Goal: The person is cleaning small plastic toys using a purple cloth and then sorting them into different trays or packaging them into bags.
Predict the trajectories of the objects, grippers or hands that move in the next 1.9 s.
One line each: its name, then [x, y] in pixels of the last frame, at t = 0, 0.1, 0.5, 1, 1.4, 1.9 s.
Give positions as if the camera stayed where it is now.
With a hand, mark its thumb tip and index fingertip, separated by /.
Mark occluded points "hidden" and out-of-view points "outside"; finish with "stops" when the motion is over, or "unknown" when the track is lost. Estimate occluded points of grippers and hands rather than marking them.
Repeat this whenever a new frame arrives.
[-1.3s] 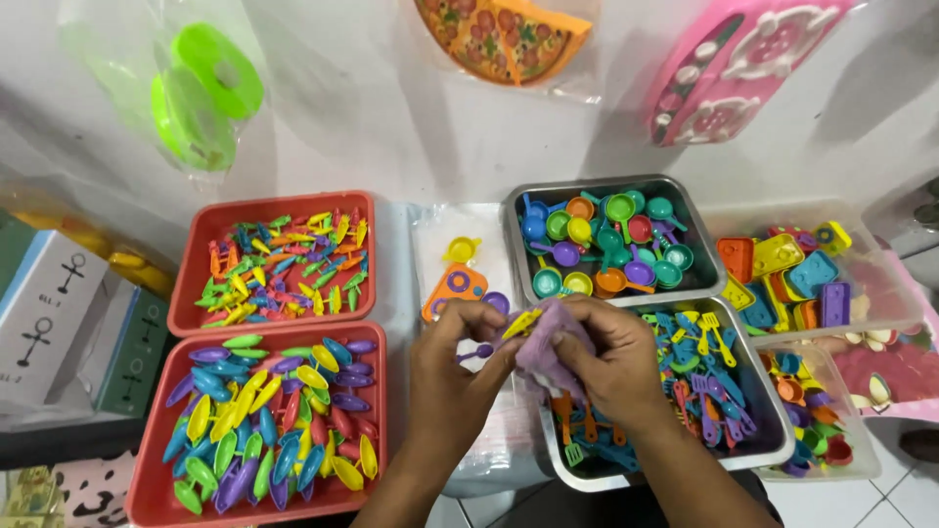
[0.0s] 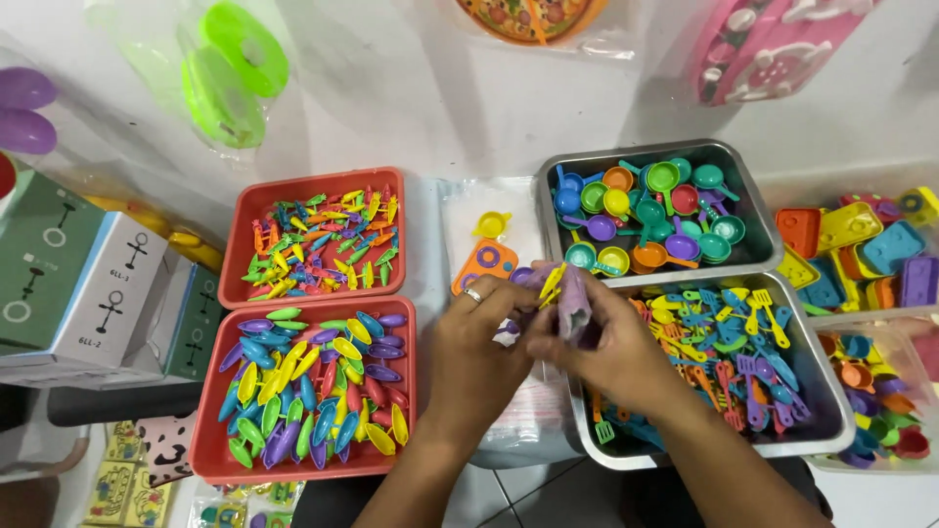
purple cloth: [572, 301] [575, 308] [651, 261] [675, 262] [647, 267] [666, 271]
small yellow toy utensils: [552, 285] [549, 278] [513, 291] [509, 306] stops
left hand: [547, 306]/[541, 305] [545, 304]/[538, 299] [504, 310]/[496, 304] [324, 342]/[319, 318] [390, 382]/[395, 347] [349, 368]/[354, 333]
right hand: [528, 349]/[534, 276] [572, 296]/[549, 303] [684, 243]/[672, 262] [682, 257]/[682, 238] [651, 258]/[650, 249] [670, 258]/[663, 244]

